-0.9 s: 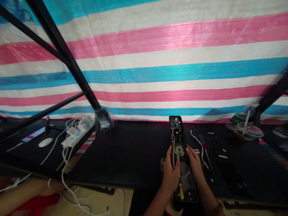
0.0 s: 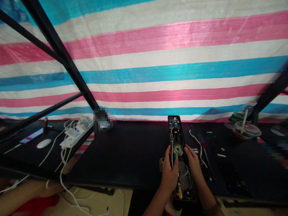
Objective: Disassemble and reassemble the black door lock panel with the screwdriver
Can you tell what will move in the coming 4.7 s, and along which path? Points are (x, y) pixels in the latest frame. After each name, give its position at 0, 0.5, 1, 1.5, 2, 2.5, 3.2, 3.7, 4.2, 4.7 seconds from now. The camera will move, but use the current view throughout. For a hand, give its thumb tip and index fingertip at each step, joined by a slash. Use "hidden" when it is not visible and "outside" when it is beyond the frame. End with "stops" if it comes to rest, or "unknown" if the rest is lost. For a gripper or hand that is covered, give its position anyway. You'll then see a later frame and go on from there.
left hand: (176, 159)/(170, 146) (174, 157)/(170, 146) (174, 158)/(171, 147) (172, 158)/(172, 148) (172, 157)/(172, 150) (171, 157)/(169, 149) (175, 162)/(171, 150) (163, 161)/(166, 156) (163, 159)/(162, 155) (160, 156)/(159, 153)
right hand: (184, 147)/(182, 144) (185, 147)/(182, 144) (184, 147)/(182, 144) (185, 147)/(182, 144) (185, 147)/(182, 145) (185, 147)/(182, 144) (185, 146)/(182, 143) (192, 146)/(189, 142) (197, 161)/(194, 160) (177, 148)/(173, 145)

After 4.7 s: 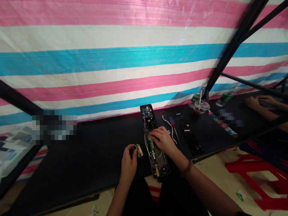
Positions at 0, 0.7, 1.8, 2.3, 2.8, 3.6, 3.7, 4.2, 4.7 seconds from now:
small brass metal plate: (139, 151) (153, 138) (149, 138) (154, 138) (155, 138) stops
white connector cable: (171, 127) (171, 127) (171, 127) (171, 127) (171, 127) (172, 134) (174, 135) (165, 132) (163, 128)
left hand: (135, 149)/(134, 146) (151, 136)/(152, 132) (145, 135)/(144, 131) (152, 136)/(153, 133) (152, 137)/(152, 133) (151, 144)/(145, 136) stops
right hand: (150, 136)/(146, 135) (163, 138)/(160, 133) (154, 139)/(151, 131) (165, 141)/(163, 136) (171, 126)/(169, 125) (155, 112)/(153, 113) (152, 115)/(151, 116) (151, 116)/(151, 118) (151, 117)/(151, 119)

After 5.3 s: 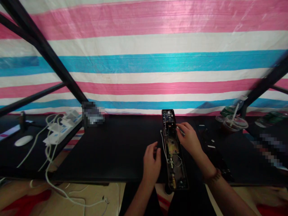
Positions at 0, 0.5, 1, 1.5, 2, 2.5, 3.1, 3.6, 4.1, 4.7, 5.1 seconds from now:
white connector cable: (181, 130) (188, 140) (188, 140) hidden hidden hidden hidden hidden hidden hidden hidden
left hand: (156, 149)/(157, 143) (149, 144)/(150, 142) (163, 133)/(163, 133) (167, 143)/(165, 136) (166, 143)/(165, 137) (169, 145)/(166, 137) stops
right hand: (177, 130)/(174, 126) (200, 150)/(197, 148) (171, 134)/(168, 133) (166, 134)/(164, 134) (167, 133)/(165, 134) (166, 135)/(165, 137) (166, 135)/(165, 136) (167, 135)/(165, 136) (166, 136)/(165, 136) (167, 135)/(165, 133) (167, 135)/(165, 131)

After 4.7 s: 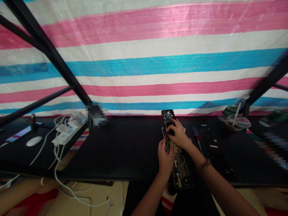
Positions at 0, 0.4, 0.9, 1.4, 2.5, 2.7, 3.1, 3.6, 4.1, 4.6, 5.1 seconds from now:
black door lock panel body: (176, 149) (176, 149) (179, 150) (180, 150) (178, 149) (179, 149) (179, 149) (181, 149) (182, 148) (188, 148) (188, 148)
left hand: (172, 144)/(168, 137) (172, 144)/(169, 137) (168, 143)/(167, 136) (171, 143)/(171, 135) (169, 145)/(167, 136) (168, 146)/(167, 136) (168, 145)/(167, 136) (169, 146)/(167, 137) (169, 150)/(167, 140) (157, 152)/(158, 147) (152, 144)/(150, 141)
right hand: (170, 135)/(167, 132) (170, 135)/(168, 131) (170, 133)/(169, 127) (169, 122)/(165, 122) (167, 121)/(163, 119) (167, 120)/(165, 121) (168, 120)/(165, 121) (168, 121)/(165, 121) (175, 144)/(173, 140) (187, 144)/(186, 138) (206, 137)/(205, 139)

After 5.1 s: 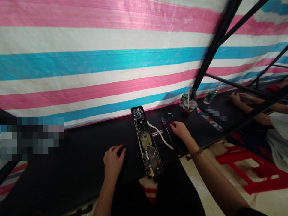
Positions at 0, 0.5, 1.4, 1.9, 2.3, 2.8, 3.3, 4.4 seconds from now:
white connector cable: (160, 133) (160, 133) (164, 127) (144, 120) (153, 125) (139, 133) (150, 146) (150, 146)
black back cover plate: (180, 139) (181, 129) (199, 127) (185, 133) (162, 139) (150, 143) (143, 139) (146, 137)
left hand: (123, 148)/(122, 146) (163, 161)/(165, 154) (165, 144)/(167, 142) (151, 130)/(150, 129) (142, 130)/(135, 123) (133, 138)/(138, 133) (133, 163)/(133, 151) (144, 143)/(136, 137)
right hand: (171, 125)/(171, 127) (188, 142)/(186, 138) (195, 150)/(191, 144) (193, 169)/(189, 171) (176, 180)/(181, 186) (163, 177)/(165, 183) (153, 164)/(154, 167) (155, 173)/(150, 169)

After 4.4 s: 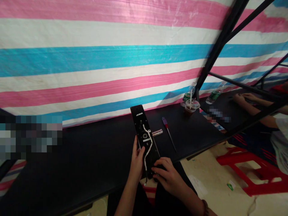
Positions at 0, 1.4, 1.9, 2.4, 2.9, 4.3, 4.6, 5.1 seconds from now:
left hand: (144, 144)/(136, 137) (141, 146)/(137, 138) (141, 148)/(136, 139) (141, 149)/(137, 139) (141, 149)/(137, 138) (140, 148)/(136, 139) (137, 148)/(137, 140) (124, 148)/(124, 147)
right hand: (155, 175)/(150, 171) (155, 168)/(149, 166) (154, 169)/(149, 165) (156, 132)/(154, 132) (144, 119)/(143, 121) (143, 118)/(142, 118) (145, 118)/(145, 116) (165, 128)/(167, 128)

